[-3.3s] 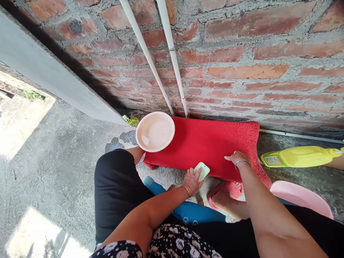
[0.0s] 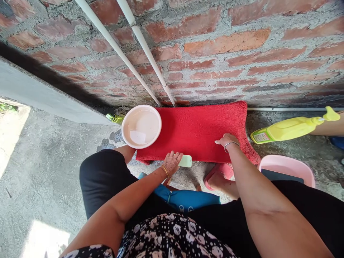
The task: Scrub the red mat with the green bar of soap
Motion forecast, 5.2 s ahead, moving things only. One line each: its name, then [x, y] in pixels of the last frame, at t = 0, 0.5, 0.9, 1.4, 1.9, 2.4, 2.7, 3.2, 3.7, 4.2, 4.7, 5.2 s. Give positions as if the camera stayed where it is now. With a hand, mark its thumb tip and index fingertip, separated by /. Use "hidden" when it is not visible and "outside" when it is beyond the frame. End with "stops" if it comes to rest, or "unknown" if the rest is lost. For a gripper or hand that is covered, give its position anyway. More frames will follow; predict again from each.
pale green soap bar: [185, 161] [177, 156] [194, 162] [181, 152] [186, 146] [205, 153] [188, 137] [185, 131] [189, 130] [200, 139] [204, 137] [183, 121]
left hand: [179, 166]/[182, 153] [181, 165]/[172, 149] [197, 174]/[192, 155] [189, 160]/[179, 144] [193, 155]/[184, 141] [208, 162]/[202, 147] [194, 144]/[186, 133] [192, 139]/[184, 129] [195, 138]/[188, 129] [201, 147]/[198, 136] [205, 145]/[201, 133] [190, 127]/[182, 120]

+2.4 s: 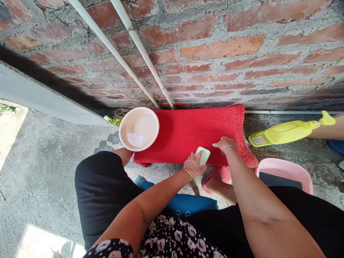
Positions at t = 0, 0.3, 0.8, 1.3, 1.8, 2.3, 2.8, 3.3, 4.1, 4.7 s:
pale green soap bar: [202, 156] [185, 139] [182, 134] [187, 133] [198, 141] [202, 140] [180, 123] [175, 121] [180, 118] [181, 147]
left hand: [205, 165]/[200, 149] [192, 147]/[184, 136] [190, 142]/[182, 132] [193, 141]/[186, 131] [199, 150]/[196, 138] [202, 148]/[199, 136] [187, 129]/[180, 122] [183, 126]/[175, 120] [186, 123]/[179, 117] [184, 156]/[179, 145]

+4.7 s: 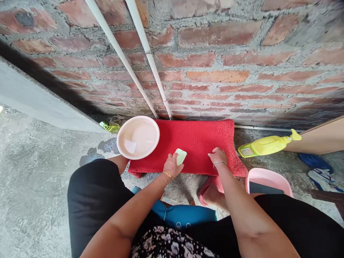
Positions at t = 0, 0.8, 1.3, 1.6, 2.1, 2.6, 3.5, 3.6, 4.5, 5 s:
pale green soap bar: [180, 156] [192, 161] [195, 154] [182, 148] [201, 148] [215, 150] [222, 150] [212, 145] [242, 158] [197, 158]
left hand: [182, 165]/[178, 155] [188, 176]/[194, 161] [166, 162]/[161, 148] [168, 165]/[161, 149] stops
right hand: [207, 153]/[210, 152] [189, 162]/[189, 160] [188, 156]/[197, 149] [180, 157]/[182, 146] [195, 154]/[202, 147] [209, 155]/[215, 150] [214, 152]/[221, 148] [206, 150]/[213, 146] [230, 160]/[239, 159] [196, 168]/[198, 160]

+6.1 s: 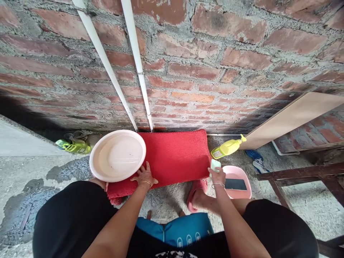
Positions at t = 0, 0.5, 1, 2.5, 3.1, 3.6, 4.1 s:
pale green soap bar: [216, 166] [200, 159] [182, 151] [194, 141] [172, 138] [214, 146] hidden
right hand: [208, 168]/[213, 167] [198, 166]/[199, 161] [180, 159]/[183, 154] [190, 147]/[193, 143] [173, 145]/[174, 139] [207, 150]/[213, 148] unknown

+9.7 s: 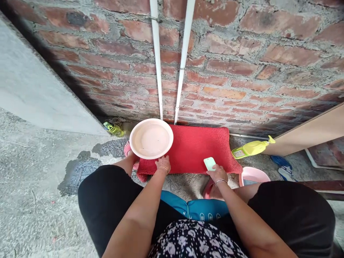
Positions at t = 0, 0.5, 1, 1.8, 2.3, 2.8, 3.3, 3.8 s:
pale green soap bar: [210, 164] [173, 166] [218, 164] [207, 152] [188, 153] [228, 158] [186, 145] [212, 146]
left hand: [168, 165]/[169, 157] [166, 162]/[167, 161] [168, 165]/[170, 161] [171, 176]/[171, 165] [170, 173]/[170, 166] [172, 165]/[168, 161] [174, 163]/[162, 155] [176, 167]/[163, 155]
right hand: [207, 171]/[211, 169] [173, 174]/[175, 168] [210, 165]/[214, 167] [205, 159]/[208, 156] [191, 161]/[192, 156] [224, 157]/[225, 159] [188, 153]/[188, 147] [209, 150]/[213, 149]

